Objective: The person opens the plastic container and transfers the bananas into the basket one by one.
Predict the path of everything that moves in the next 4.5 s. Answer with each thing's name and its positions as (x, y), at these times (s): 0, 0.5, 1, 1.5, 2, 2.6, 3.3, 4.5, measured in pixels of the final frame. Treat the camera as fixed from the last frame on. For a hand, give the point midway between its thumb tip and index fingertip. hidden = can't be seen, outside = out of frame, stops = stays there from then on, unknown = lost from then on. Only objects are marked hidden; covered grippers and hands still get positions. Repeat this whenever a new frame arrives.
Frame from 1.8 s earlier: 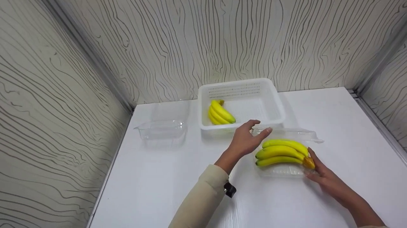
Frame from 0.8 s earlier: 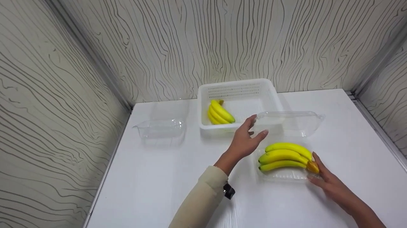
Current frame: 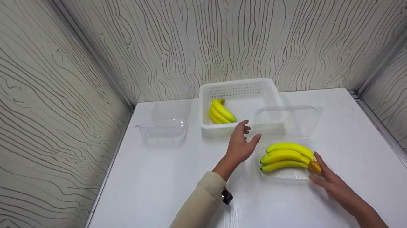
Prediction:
left hand: (259, 133) (270, 151) (284, 160) (291, 164) (296, 161) stops

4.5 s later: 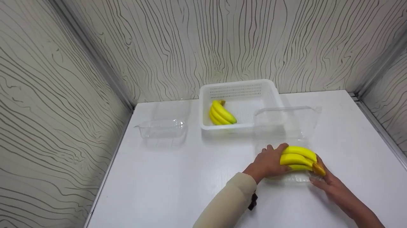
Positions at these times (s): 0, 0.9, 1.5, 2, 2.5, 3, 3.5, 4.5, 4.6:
clear plastic clamshell container: (289, 156) (289, 156) (289, 156) (290, 156) (290, 157) (293, 158) (300, 158) stops
bunch of yellow bananas: (293, 158) (293, 157) (293, 156) (295, 155) (293, 151) (284, 146) (273, 146) (250, 141) (248, 140)
left hand: (294, 164) (295, 163) (292, 161) (293, 160) (290, 155) (283, 152) (271, 150) (248, 146) (247, 145)

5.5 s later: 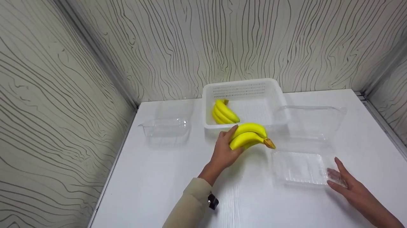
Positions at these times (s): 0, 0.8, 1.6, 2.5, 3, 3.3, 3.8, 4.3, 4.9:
bunch of yellow bananas: (247, 136) (244, 130) (244, 124) (244, 107) (249, 100) (253, 99) (253, 99) (252, 104) (251, 102)
left hand: (245, 141) (242, 137) (243, 130) (240, 115) (244, 108) (250, 107) (255, 106) (255, 113) (253, 118)

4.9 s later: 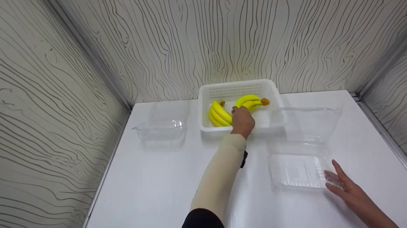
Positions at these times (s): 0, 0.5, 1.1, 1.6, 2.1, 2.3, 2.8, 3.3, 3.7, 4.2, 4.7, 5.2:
clear plastic clamshell container: (304, 160) (304, 160) (304, 160) (304, 160) (304, 160) (304, 160) (304, 160) (304, 159) (306, 159) (313, 159) (320, 158) (322, 154)
left hand: (250, 120) (250, 121) (249, 120) (250, 116) (260, 130) (266, 145) (269, 162) (279, 168) (282, 167) (288, 165) (297, 165) (296, 159)
right hand: (334, 176) (334, 176) (334, 175) (335, 176) (334, 174) (334, 175) (334, 175) (334, 175) (335, 175) (340, 175) (350, 178) (353, 174)

